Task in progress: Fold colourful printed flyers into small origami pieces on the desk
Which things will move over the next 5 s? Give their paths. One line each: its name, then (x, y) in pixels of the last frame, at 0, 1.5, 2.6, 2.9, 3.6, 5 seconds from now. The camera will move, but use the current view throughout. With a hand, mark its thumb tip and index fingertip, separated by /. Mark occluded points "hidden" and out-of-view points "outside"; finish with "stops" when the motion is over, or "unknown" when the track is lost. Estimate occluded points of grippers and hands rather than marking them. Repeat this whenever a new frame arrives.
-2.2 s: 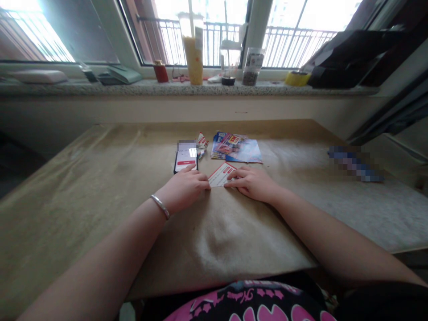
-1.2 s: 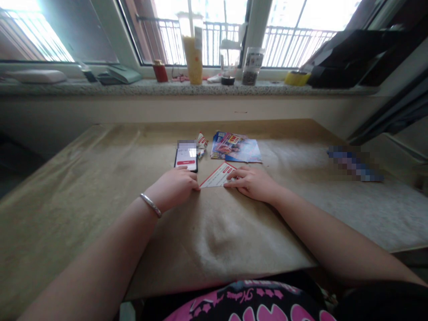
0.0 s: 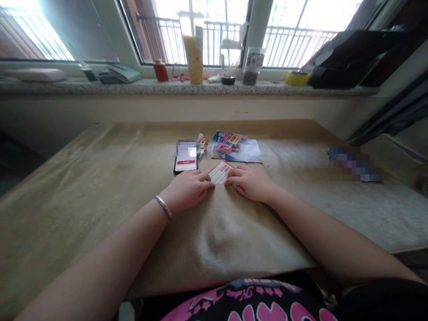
left hand: (207, 189)/(215, 188) (194, 187)/(199, 191) (201, 186)/(199, 185) (204, 185)/(207, 175) (204, 182)/(210, 171) (218, 200)/(222, 196)
right hand: (236, 184)/(225, 185) (264, 177)/(255, 186) (240, 181)/(237, 171) (241, 179)/(238, 171) (246, 174)/(244, 176) (239, 186)/(236, 188)

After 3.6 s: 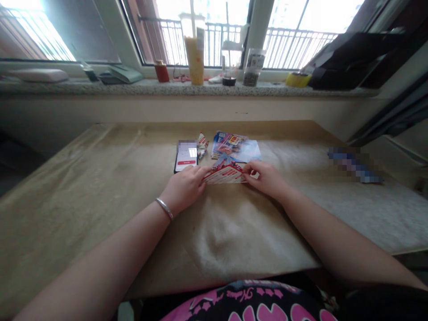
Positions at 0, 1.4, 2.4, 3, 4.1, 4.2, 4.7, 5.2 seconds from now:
folded colourful flyer sheet: (225, 172) (222, 174) (220, 176) stops
left hand: (204, 183)/(211, 171) (218, 201)/(223, 196) (220, 196)/(219, 196) (213, 189)/(208, 194) (208, 182)/(206, 184) (208, 182)/(206, 183) (209, 183)/(208, 187) (213, 191)/(215, 190)
right hand: (246, 175)/(245, 177) (239, 186)/(236, 189) (232, 195)/(230, 198) (234, 192)/(232, 193) (230, 188)/(223, 186) stops

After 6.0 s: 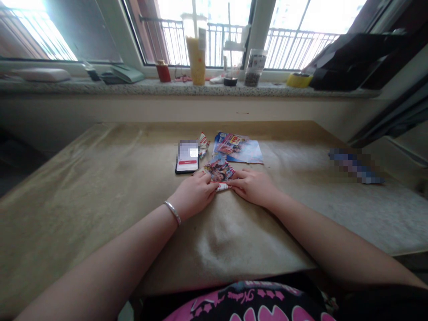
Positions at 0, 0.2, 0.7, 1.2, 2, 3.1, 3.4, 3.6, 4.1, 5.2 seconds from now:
left hand: (218, 191)/(219, 189) (219, 192)/(221, 188) (221, 194)/(225, 186) (222, 198)/(228, 186) (221, 199)/(229, 188) (220, 198)/(227, 190) (220, 197)/(227, 190) (221, 197)/(228, 190) (220, 197)/(227, 190) (222, 198)/(231, 188)
right hand: (232, 187)/(226, 186) (236, 186)/(232, 186) (235, 186)/(233, 187) (237, 186)/(232, 187) (234, 188)/(229, 189) (245, 185)/(242, 189) (248, 185)/(246, 189) (251, 185)/(248, 189) (257, 183)/(252, 188) (234, 192)/(229, 192)

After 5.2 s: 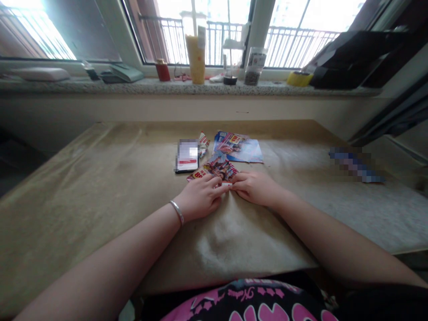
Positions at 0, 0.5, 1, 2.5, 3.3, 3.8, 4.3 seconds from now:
left hand: (222, 197)/(231, 187) (219, 195)/(223, 191) (213, 193)/(223, 195) (212, 192)/(220, 193) (203, 193)/(211, 198) (200, 191)/(206, 198) (206, 192)/(215, 197)
right hand: (234, 190)/(229, 191) (234, 190)/(230, 191) (235, 190)/(230, 191) (239, 184)/(234, 185) (239, 184)/(234, 186) (239, 185)/(234, 186) (237, 188)/(229, 189)

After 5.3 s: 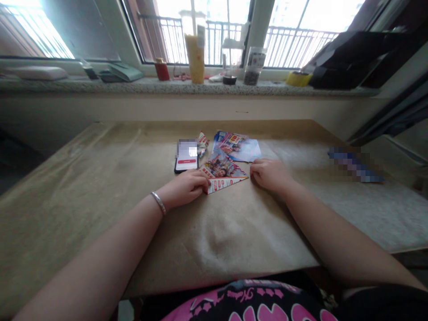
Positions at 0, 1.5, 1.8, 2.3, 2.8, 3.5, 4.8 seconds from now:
folded colourful flyer sheet: (221, 173) (230, 186) (230, 180) (234, 178) (232, 167) (231, 170) (235, 173)
left hand: (203, 188)/(207, 195) (209, 186)/(218, 184) (211, 186)/(220, 177) (215, 188)/(225, 181) (214, 187)/(223, 176) (213, 191)/(220, 179) (214, 196)/(225, 184)
right hand: (255, 171)/(252, 176) (241, 175)/(238, 177) (244, 169)/(239, 171) (247, 166)/(243, 167) (246, 167)/(240, 165) (240, 182)/(238, 184) (239, 172)/(238, 174)

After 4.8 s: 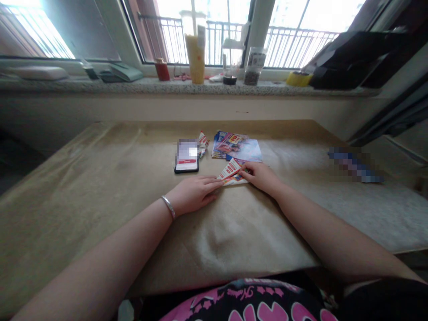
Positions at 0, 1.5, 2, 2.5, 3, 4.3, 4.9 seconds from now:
left hand: (215, 196)/(225, 184) (215, 196)/(224, 186) (215, 195)/(224, 186) (214, 194)/(222, 189) (215, 193)/(221, 188) (212, 191)/(219, 189) (206, 191)/(216, 189)
right hand: (240, 173)/(239, 174) (236, 179)/(240, 179) (229, 181)/(232, 183) (227, 181)/(233, 182) (228, 179)/(232, 180) (225, 182)/(230, 183) (226, 182)/(230, 183)

